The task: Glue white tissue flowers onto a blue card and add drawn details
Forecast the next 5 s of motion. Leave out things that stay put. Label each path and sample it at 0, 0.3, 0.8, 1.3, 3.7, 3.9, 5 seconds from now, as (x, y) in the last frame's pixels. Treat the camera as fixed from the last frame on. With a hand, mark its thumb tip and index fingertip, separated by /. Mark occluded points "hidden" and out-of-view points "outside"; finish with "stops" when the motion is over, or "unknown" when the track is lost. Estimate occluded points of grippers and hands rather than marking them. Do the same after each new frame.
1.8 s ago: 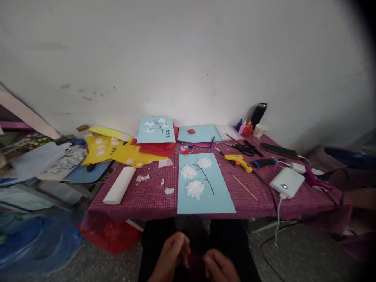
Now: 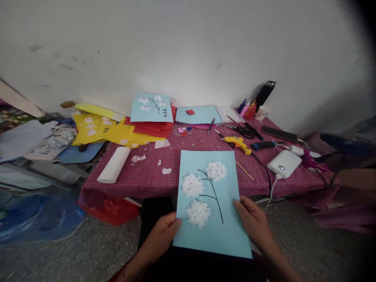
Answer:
blue card with white tissue flowers: (210, 201) (209, 185) (205, 146) (203, 148) (198, 165) stops
black brush pen: (211, 126) (211, 126) hidden hidden hidden (219, 116) (232, 165)
left hand: (183, 219)/(190, 222) (181, 206)/(189, 204) (181, 171)/(186, 169) (183, 169)/(186, 168) unknown
right hand: (235, 201)/(230, 199) (235, 187)/(229, 186) (233, 151)/(228, 155) (226, 148)/(223, 154) (207, 124)/(209, 122) (212, 122)/(213, 127) (228, 164)/(226, 164)

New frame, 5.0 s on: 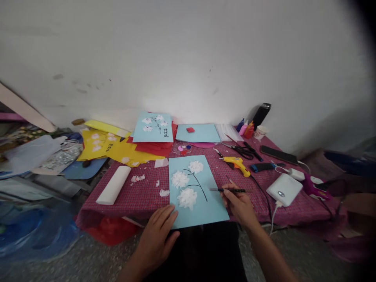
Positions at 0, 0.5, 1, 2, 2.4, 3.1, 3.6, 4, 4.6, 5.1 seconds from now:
black brush pen: (229, 190) (231, 189) (231, 188) (228, 204) (214, 221) (210, 216) (242, 185) (233, 182) (217, 175) (202, 176)
gray pen cap: (214, 190) (216, 187) (215, 188) (210, 205) (201, 233) (198, 231) (189, 229) (177, 210) (177, 204) (177, 207)
left hand: (173, 231)/(179, 213) (174, 163)/(178, 159) (175, 162)/(178, 157) (191, 192)/(194, 186) (200, 238)/(199, 250) (197, 235)/(197, 248) (189, 231)/(185, 245) (178, 213)/(180, 211) (176, 206)/(179, 202) (176, 208)/(179, 203)
right hand: (225, 190)/(224, 188) (227, 188)/(225, 187) (227, 189)/(225, 187) (222, 202)/(219, 201) (208, 216)/(206, 226) (204, 211)/(204, 222) (239, 181)/(238, 186) (228, 180)/(229, 183) (213, 175)/(212, 174) (200, 177)/(199, 178)

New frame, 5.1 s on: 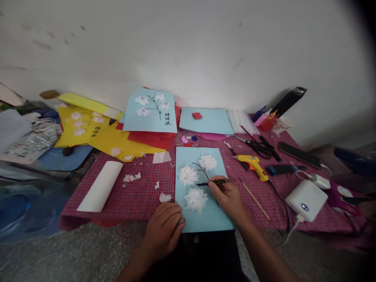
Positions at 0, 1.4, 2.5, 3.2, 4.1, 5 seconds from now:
black brush pen: (214, 183) (213, 184) (211, 217) (210, 231) (232, 250) (247, 192)
gray pen cap: (181, 222) (183, 221) (187, 229) (197, 256) (257, 241) (271, 191)
left hand: (180, 223)/(184, 218) (181, 223)/(185, 216) (187, 232)/(191, 226) (200, 267)/outside (205, 270)/(205, 277) (183, 235)/(186, 234)
right hand: (211, 184)/(208, 185) (209, 184)/(208, 186) (209, 219)/(206, 220) (220, 244)/(217, 229) (228, 254)/(221, 252) (242, 188)/(241, 195)

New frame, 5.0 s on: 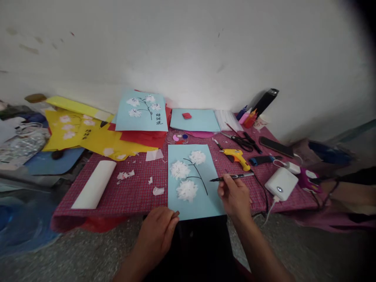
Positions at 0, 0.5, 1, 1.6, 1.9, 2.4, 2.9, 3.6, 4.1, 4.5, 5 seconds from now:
black brush pen: (229, 178) (218, 181) (204, 179) (201, 179) (202, 179) (212, 178) (208, 208) (222, 212) (210, 134) (211, 135) (228, 159)
yellow glue gun: (237, 156) (237, 156) (237, 156) (237, 156) (237, 156) (237, 156) (237, 156) (237, 156) (234, 153) (233, 152) (245, 153)
gray pen cap: (248, 175) (235, 188) (220, 182) (215, 183) (216, 182) (230, 181) (232, 204) (240, 205) (220, 128) (219, 132) (230, 152)
left hand: (175, 220)/(178, 219) (173, 213)/(176, 210) (172, 211)/(175, 208) (173, 210)/(175, 208) (173, 210)/(175, 208) (172, 210)/(175, 208) (179, 216)/(180, 213) (195, 219)/(197, 221) (205, 140)/(201, 145) (209, 137)/(205, 141) (227, 168)/(219, 170)
right hand: (225, 175)/(225, 181) (213, 179)/(211, 176) (200, 179)/(200, 181) (197, 180)/(197, 182) (198, 179)/(198, 182) (208, 178)/(207, 180) (204, 206)/(205, 209) (211, 212)/(212, 213) (241, 155)/(240, 155) (242, 160)/(242, 154) (247, 161)/(248, 157)

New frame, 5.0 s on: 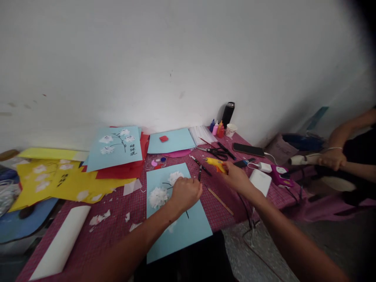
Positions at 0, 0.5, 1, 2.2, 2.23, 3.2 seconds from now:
black brush pen: (200, 175) (205, 193) (207, 193) (195, 206) stops
yellow glue gun: (217, 164) (211, 180) (214, 178) (205, 195) stops
black marker with white tip: (200, 164) (200, 164) (200, 164) (193, 212) (193, 217) (194, 238)
left hand: (201, 185)/(196, 188) (214, 211)/(207, 206) (217, 218)/(215, 213) (170, 262)/(178, 267) (170, 265)/(178, 279) outside
right hand: (220, 172)/(221, 168) (216, 185)/(218, 180) (223, 184)/(221, 178) (180, 230)/(180, 229) (178, 237)/(178, 236) (190, 260)/(183, 248)

